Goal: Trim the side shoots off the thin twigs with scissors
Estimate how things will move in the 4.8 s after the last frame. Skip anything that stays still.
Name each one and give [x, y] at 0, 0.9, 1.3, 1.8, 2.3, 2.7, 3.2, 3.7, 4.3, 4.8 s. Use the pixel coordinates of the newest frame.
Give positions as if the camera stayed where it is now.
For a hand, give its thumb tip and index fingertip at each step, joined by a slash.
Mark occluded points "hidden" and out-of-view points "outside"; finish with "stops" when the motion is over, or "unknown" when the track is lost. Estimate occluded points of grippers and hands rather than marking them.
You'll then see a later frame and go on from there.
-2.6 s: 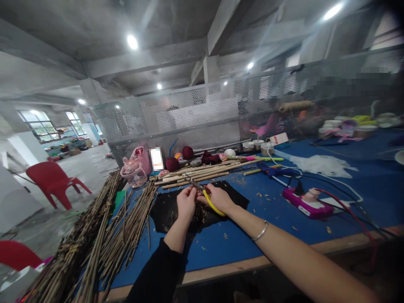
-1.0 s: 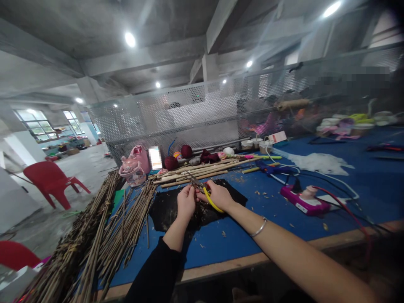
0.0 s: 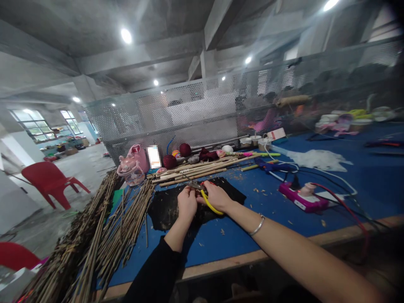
yellow-handled scissors: [201, 190] [201, 190] [201, 186] [208, 179] [211, 175] [201, 187] stops
left hand: [194, 187]/[198, 190] [192, 187]/[196, 192] [193, 187]/[195, 189] [200, 194]/[199, 195] [202, 192]/[203, 192] [192, 185]/[193, 187] [192, 186]/[195, 188] [191, 186]/[196, 191] stops
right hand: [197, 199]/[203, 189] [196, 197]/[205, 190] [199, 191]/[207, 189] [201, 192]/[205, 187] [202, 185]/[207, 183] [197, 197]/[201, 190] [197, 198]/[201, 192] [197, 198]/[200, 189] [197, 197]/[204, 190] [197, 194]/[206, 192]

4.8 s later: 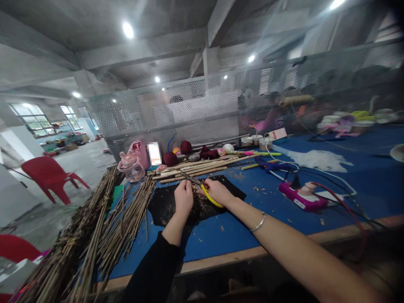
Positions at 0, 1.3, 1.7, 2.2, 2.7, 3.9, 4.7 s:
yellow-handled scissors: [201, 184] [201, 186] [202, 186] [202, 186] [202, 184] [206, 177] [202, 186]

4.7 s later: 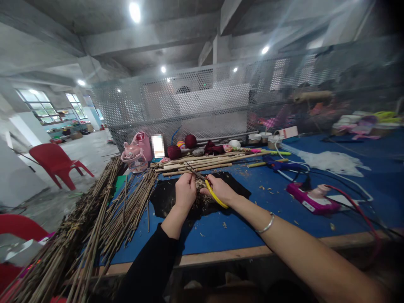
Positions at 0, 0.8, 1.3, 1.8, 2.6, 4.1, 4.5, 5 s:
yellow-handled scissors: [206, 181] [205, 180] [217, 172] [212, 174] [211, 175] [204, 180] stops
thin brown twig: hidden hidden hidden hidden [147, 190] [199, 186] stops
left hand: [193, 176]/[197, 179] [194, 177]/[198, 180] [171, 180]/[170, 179] [134, 194]/[129, 197] [154, 184]/[152, 187] [199, 177]/[200, 178] stops
right hand: [200, 192]/[206, 185] [201, 189]/[209, 186] [211, 175]/[217, 178] [208, 180]/[215, 180] [208, 180]/[214, 181] [198, 189]/[206, 186] [199, 190]/[206, 181] [198, 189]/[204, 183]

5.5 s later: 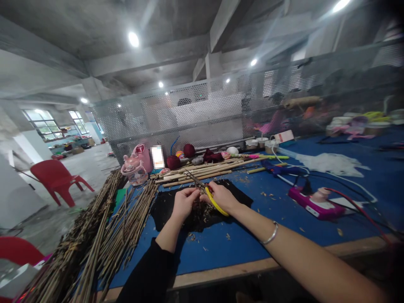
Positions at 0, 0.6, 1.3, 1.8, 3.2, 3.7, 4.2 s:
left hand: [200, 191]/[201, 191] [199, 190]/[200, 190] [199, 189]/[201, 190] [198, 188]/[201, 193] [199, 189]/[203, 191] [201, 191]/[206, 197] [198, 190]/[203, 192]

